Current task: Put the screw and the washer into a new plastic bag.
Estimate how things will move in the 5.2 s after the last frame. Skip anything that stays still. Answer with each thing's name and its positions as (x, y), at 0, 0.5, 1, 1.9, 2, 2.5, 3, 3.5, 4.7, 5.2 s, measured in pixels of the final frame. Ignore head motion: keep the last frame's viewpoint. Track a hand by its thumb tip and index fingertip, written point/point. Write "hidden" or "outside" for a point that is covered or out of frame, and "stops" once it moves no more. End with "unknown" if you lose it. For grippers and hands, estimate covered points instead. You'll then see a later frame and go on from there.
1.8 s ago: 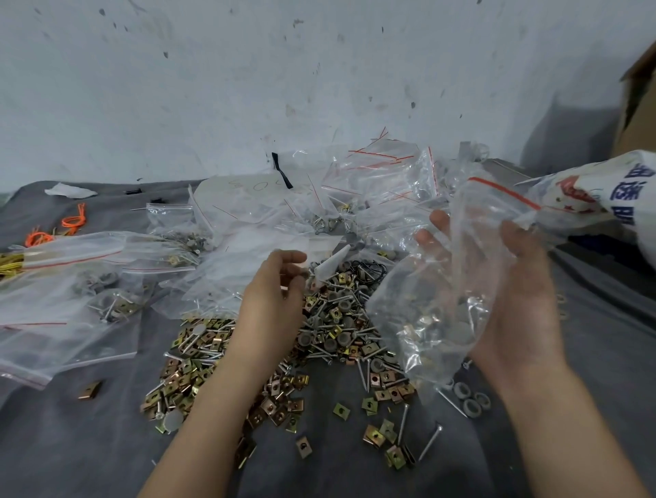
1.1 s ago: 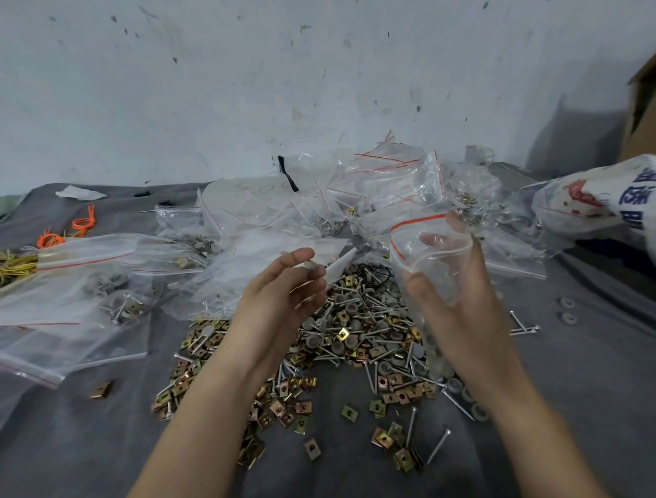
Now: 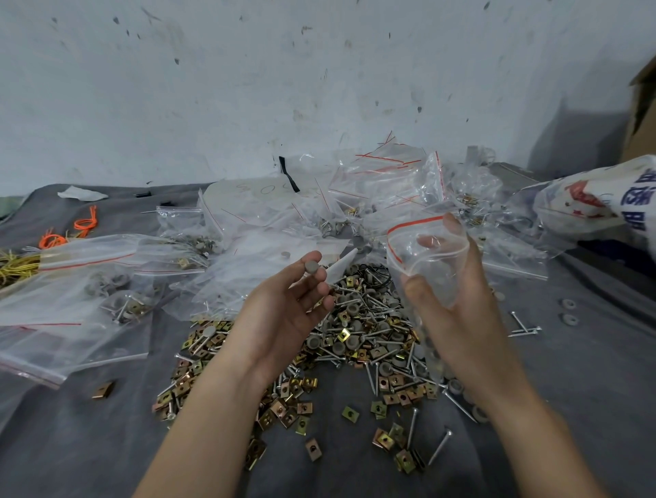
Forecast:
clear zip bag with red seal: (430, 273) (428, 273) (414, 277) (417, 281) (427, 279) (444, 283) (447, 289) (452, 291) (438, 274) (419, 298)
left hand: (315, 265)/(326, 255) (313, 266)/(326, 258) (313, 257)/(316, 260) (306, 245)/(310, 232) (310, 268)/(314, 256) (344, 302)/(347, 293) (341, 308)/(351, 296) (319, 302)/(325, 299) (308, 272)/(307, 274) (297, 258)/(301, 243)
right hand: (409, 277)/(441, 214) (408, 277)/(440, 215) (392, 285)/(422, 224) (395, 280)/(428, 217) (407, 269)/(433, 217) (456, 244)/(445, 219) (489, 238)/(444, 225) (494, 240)/(449, 227) (466, 229)/(442, 215) (469, 237)/(416, 230)

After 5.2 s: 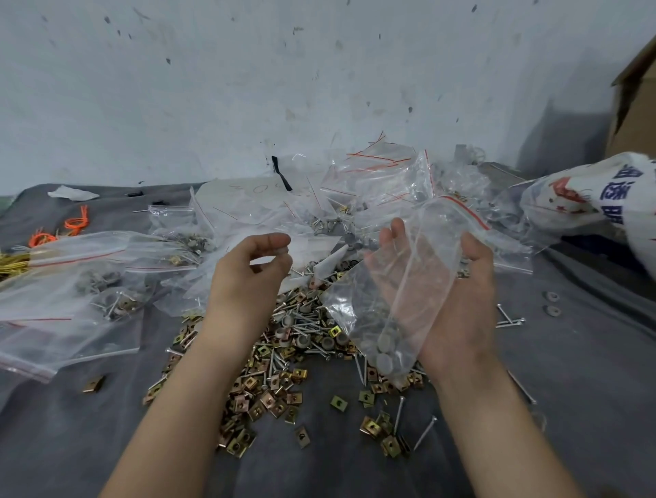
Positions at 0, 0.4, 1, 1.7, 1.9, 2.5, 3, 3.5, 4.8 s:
clear zip bag with red seal: (405, 290) (410, 283) (419, 272) (419, 270) (415, 268) (411, 267) (407, 256) (380, 259) (365, 263)
gray round washer: (281, 252) (291, 252) (277, 254) (280, 253) (285, 251) (295, 257) (291, 214) hidden hidden
left hand: (286, 251)/(290, 237) (281, 251)/(288, 238) (285, 255)/(289, 240) (288, 253)/(294, 247) (289, 251)/(290, 243) (303, 265)/(307, 236) (291, 212)/(300, 194) (356, 177)/(348, 146) (294, 314)/(289, 308)
right hand: (452, 229)/(403, 223) (450, 223)/(413, 214) (457, 221)/(421, 212) (449, 219)/(411, 209) (432, 222)/(420, 209) (427, 227)/(419, 212) (392, 242)/(419, 192) (360, 250)/(399, 194) (351, 280)/(383, 211)

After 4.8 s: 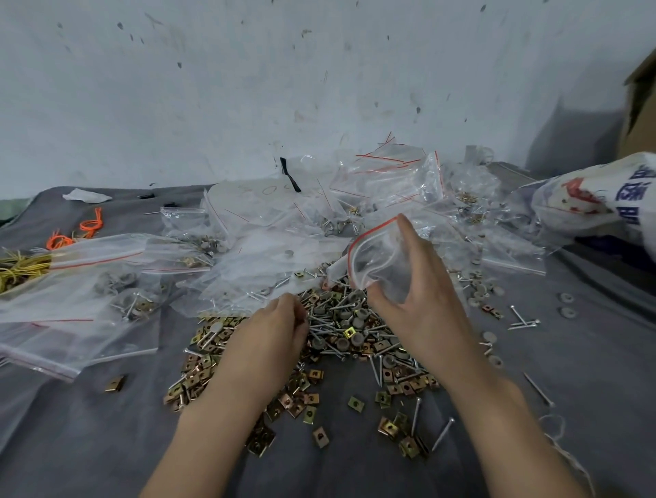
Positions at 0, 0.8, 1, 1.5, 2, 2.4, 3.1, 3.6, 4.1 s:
gray round washer: hidden (289, 268) (284, 270) (275, 270) (277, 275) (291, 275) (303, 282) (350, 233) hidden
left hand: (309, 316)/(305, 310) (283, 268)/(295, 266) (283, 267)/(290, 268) (285, 273)/(290, 259) (285, 273)/(286, 254) (288, 281)/(293, 262) (304, 293)/(300, 248) (351, 227)/(339, 191) (281, 239)/(281, 221)
right hand: (367, 282)/(399, 213) (372, 283)/(400, 218) (374, 283)/(402, 218) (376, 283)/(404, 217) (377, 283)/(403, 217) (376, 283)/(402, 218) (377, 282)/(401, 218) (367, 293)/(397, 222) (379, 288)/(410, 219)

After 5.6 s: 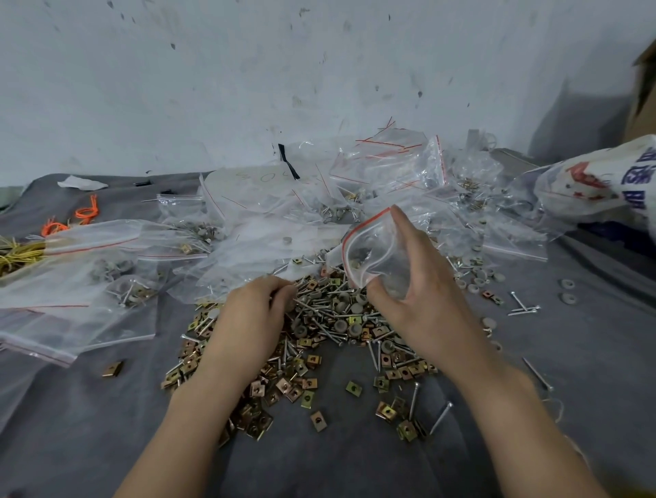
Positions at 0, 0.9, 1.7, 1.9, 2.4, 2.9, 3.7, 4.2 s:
long silver screw: hidden (301, 250) (281, 247) (275, 246) (293, 237) (315, 263) (301, 256) (291, 251)
left hand: (291, 282)/(297, 288) (294, 253)/(300, 247) (294, 264)/(309, 248) (291, 260)/(297, 251) (295, 248)/(297, 233) (301, 267)/(307, 252) (304, 269)/(307, 270) (299, 264)/(305, 244)
right hand: (368, 277)/(392, 207) (369, 278)/(393, 207) (374, 266)/(399, 200) (373, 269)/(397, 203) (374, 269)/(397, 204) (378, 271)/(400, 206) stops

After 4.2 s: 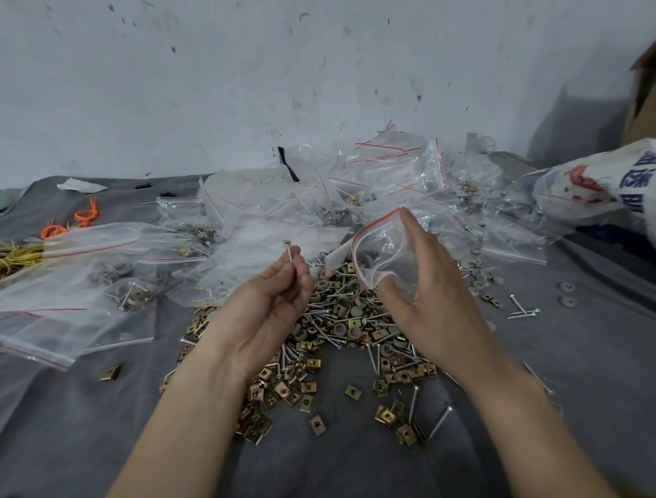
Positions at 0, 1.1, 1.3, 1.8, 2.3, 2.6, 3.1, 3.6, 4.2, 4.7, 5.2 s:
long silver screw: (290, 254) (325, 258) (298, 239) (314, 232) hidden hidden hidden hidden hidden hidden hidden
left hand: (298, 267)/(305, 247) (313, 264)/(320, 253) (312, 250)/(320, 243) (313, 243)/(315, 234) (348, 226)/(356, 207) (307, 264)/(318, 257) (313, 299)/(311, 296) (303, 266)/(320, 251) (316, 257)/(322, 265) (310, 259)/(319, 259) (309, 259)/(321, 252)

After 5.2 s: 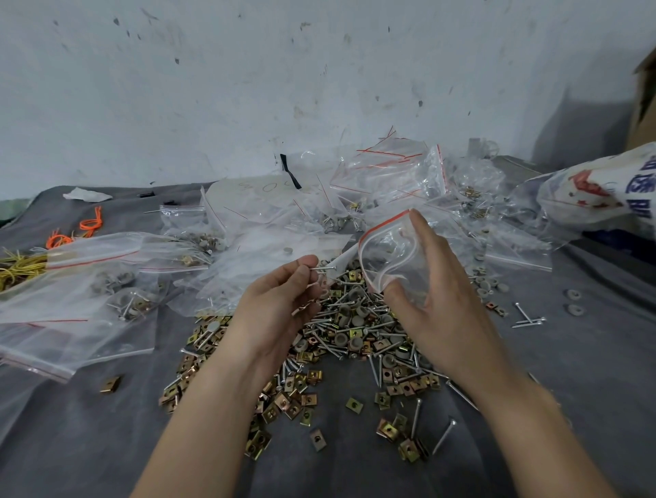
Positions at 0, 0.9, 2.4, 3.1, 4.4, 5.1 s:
long silver screw: (322, 268) (290, 241) hidden hidden hidden hidden
long silver screw: hidden hidden hidden hidden (313, 254) (321, 271)
left hand: (309, 269)/(321, 262) (296, 250)/(299, 233) (337, 216)/(351, 204) (326, 312)/(331, 302) (310, 265)/(319, 260) (315, 267)/(328, 252)

